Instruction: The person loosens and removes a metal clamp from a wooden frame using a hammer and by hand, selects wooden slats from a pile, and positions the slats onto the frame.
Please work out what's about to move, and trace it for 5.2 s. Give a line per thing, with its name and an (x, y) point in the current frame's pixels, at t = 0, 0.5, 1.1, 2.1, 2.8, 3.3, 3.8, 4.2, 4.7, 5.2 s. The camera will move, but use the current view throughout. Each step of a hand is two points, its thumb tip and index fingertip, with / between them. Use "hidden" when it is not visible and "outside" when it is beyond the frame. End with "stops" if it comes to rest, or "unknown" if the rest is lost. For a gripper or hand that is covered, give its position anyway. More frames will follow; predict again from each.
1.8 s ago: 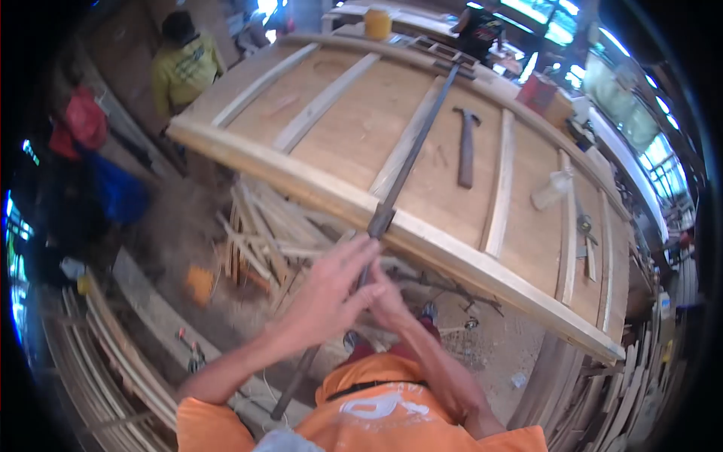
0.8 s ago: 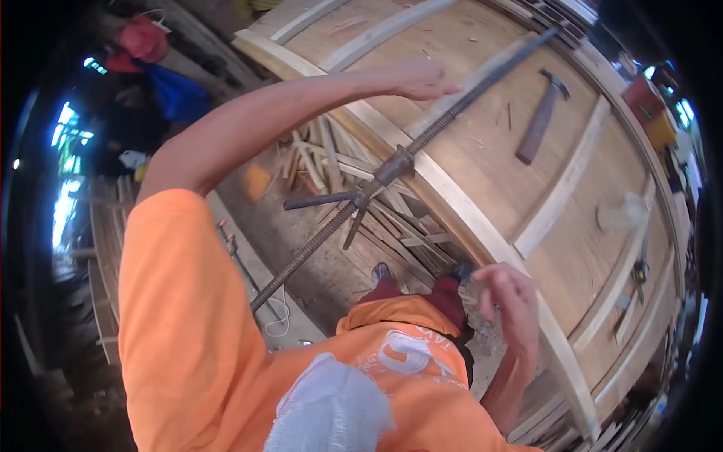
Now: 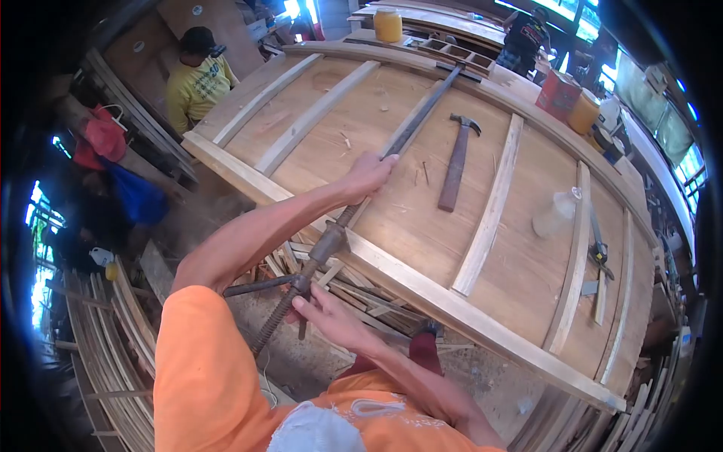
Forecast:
long metal bar clamp: (355, 206) (365, 205) (323, 210) (358, 199) (366, 177) (364, 208) stops
long wooden slat with mortise slots: (525, 107) (525, 107) (525, 107) (520, 100) (537, 87) (510, 36) (499, 33) (281, 266) outside outside
left hand: (398, 153)/(389, 171) (396, 145)/(389, 165) (335, 147)/(334, 164) (368, 150)/(363, 165) (382, 144)/(353, 136) (491, 25)/(518, 32) (571, 53)/(567, 69) (581, 385)/(555, 251) unknown
right hand: (294, 299)/(290, 284) (312, 287)/(301, 280) (297, 282)/(287, 294) (583, 134)/(585, 130) (578, 115)/(588, 112) (606, 86)/(608, 76) (608, 249)/(609, 212) (579, 446)/(606, 401) unknown

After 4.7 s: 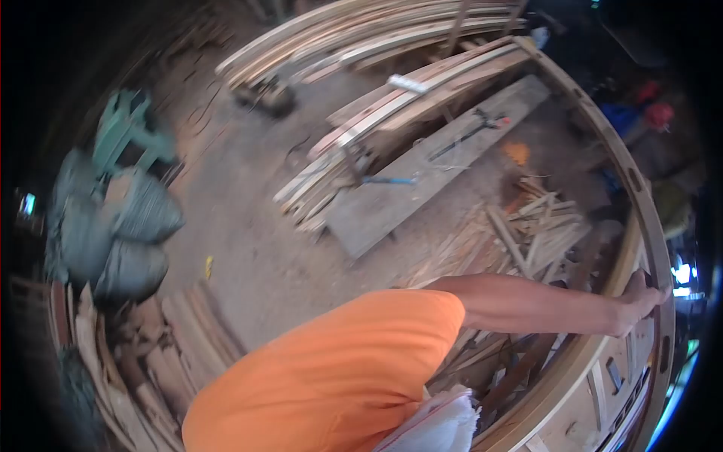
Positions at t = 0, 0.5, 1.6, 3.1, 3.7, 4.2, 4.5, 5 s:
long wooden slat with mortise slots: (657, 292) (589, 268) (331, 111) hidden (320, 53) (315, 51) (326, 59) (327, 54)
pinkish slotted wooden slat: hidden hidden (278, 12) hidden (328, 9) (328, 4) (330, 4) (334, 13)

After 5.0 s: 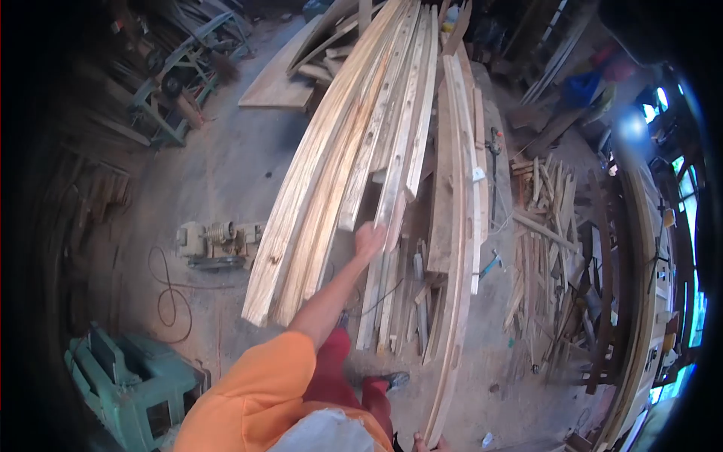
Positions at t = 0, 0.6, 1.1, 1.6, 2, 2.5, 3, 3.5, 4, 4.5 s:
long wooden slat with mortise slots: (465, 226) (461, 215) (451, 211) (440, 207) (424, 205) (390, 200) (420, 208) (516, 364) (526, 447) (532, 315)
pale slotted slat with gray patch: (390, 113) (390, 106) (393, 95) (394, 104) (395, 129) (409, 138) (420, 145) (442, 208) (460, 279) (478, 261)
pinkish slotted wooden slat: (404, 130) (406, 159) stops
left hand: (382, 222)/(378, 227) (380, 209)/(370, 207) (375, 200)/(355, 197) (373, 200)/(362, 212) (378, 216)/(364, 226) (384, 222)/(374, 231) (384, 214)/(376, 228) (401, 278)/(403, 287) (427, 331)/(434, 328) (455, 320)/(460, 323)
right hand: (418, 435)/(426, 434) (429, 432)/(438, 427) (428, 334)/(433, 335) (430, 173)/(442, 187) (432, 159)/(438, 170) (341, 360)/(342, 358) (370, 391)/(365, 389) outside outside (533, 380)/(488, 386)

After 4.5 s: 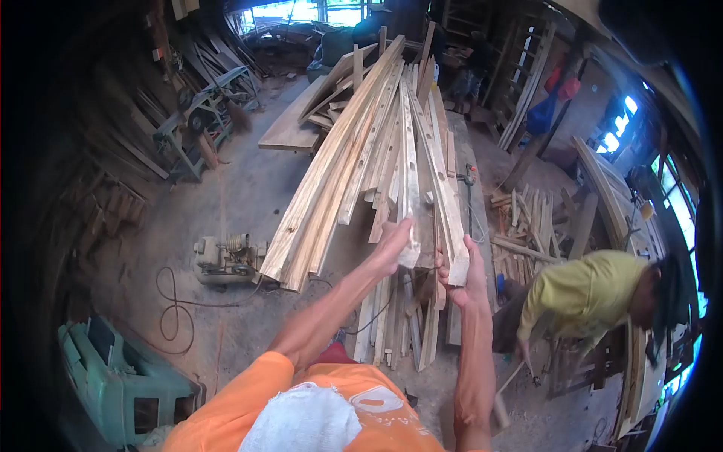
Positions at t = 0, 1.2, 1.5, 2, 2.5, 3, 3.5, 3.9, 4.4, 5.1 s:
long wooden slat with mortise slots: (438, 175) (429, 118) (395, 130) (417, 184) (403, 188) (411, 189) (406, 184) (396, 186) (393, 185) (383, 188)
pale slotted slat with gray patch: (408, 164) (412, 124) (390, 138) (399, 172) (377, 175) (382, 177) (369, 172) (361, 181) (354, 174) (356, 160)
left hand: (410, 215)/(417, 226) (439, 159)/(460, 160) (409, 206)/(418, 209) (407, 249)/(399, 245) (358, 278)/(346, 258) (361, 276)/(350, 273) (343, 263)/(340, 266) (338, 270)/(339, 277) (326, 250)/(336, 258) (309, 230)/(327, 235)
right hand: (469, 232)/(439, 244) (508, 169)/(494, 174) (431, 214)/(432, 208) (421, 265)/(417, 263) (385, 278)/(399, 269) (401, 268)/(409, 264) (390, 292)/(411, 274) (384, 291)/(406, 271) (379, 291)/(392, 277) (369, 256)/(366, 261)

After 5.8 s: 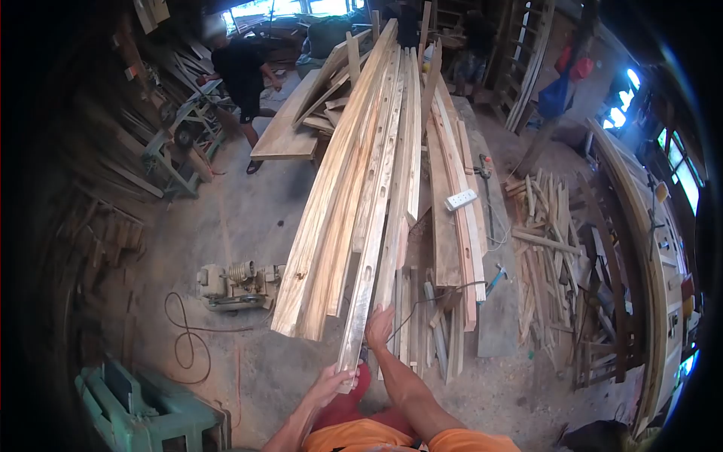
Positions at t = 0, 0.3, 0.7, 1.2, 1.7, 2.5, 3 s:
pale slotted slat with gray patch: (381, 194) (381, 198) (381, 198) (377, 214) (378, 244) (391, 242) (388, 211)
light grained slat with slots: (415, 136) (415, 136) (415, 136) (415, 136) (419, 176) (407, 170) (388, 160)
left hand: (353, 370)/(357, 363) (356, 371)/(363, 361) (353, 372)/(362, 361) (352, 372)/(359, 361) (361, 375)/(367, 364) (391, 382)/(390, 382) (392, 229)/(396, 243)
right hand: (378, 303)/(389, 302) (375, 303)/(387, 303) (384, 301)/(397, 301) (376, 295)/(395, 293) (415, 237)/(427, 243) (393, 270)/(410, 259) (393, 295)/(413, 274)

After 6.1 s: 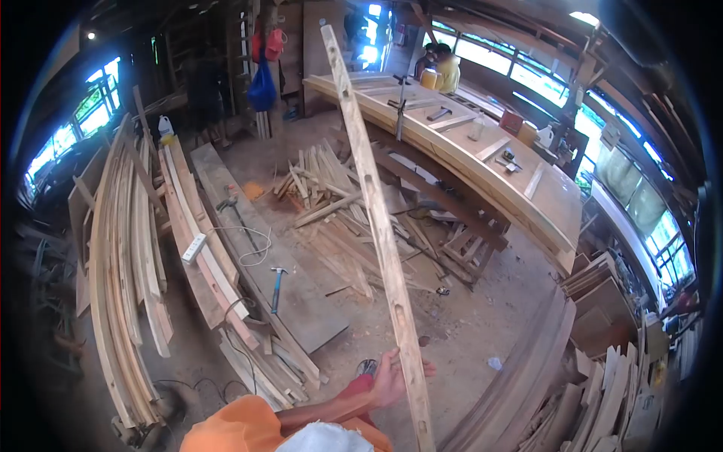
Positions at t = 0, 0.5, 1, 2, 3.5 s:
light grained slat with slots: (378, 220) (446, 174) (492, 166) hidden (514, 123)
left hand: (395, 349)/(428, 361) (464, 241)/(487, 254) (511, 193)/(528, 201) unknown
right hand: outside/(436, 445) (483, 367)/(494, 358) (539, 310)/(545, 303) unknown

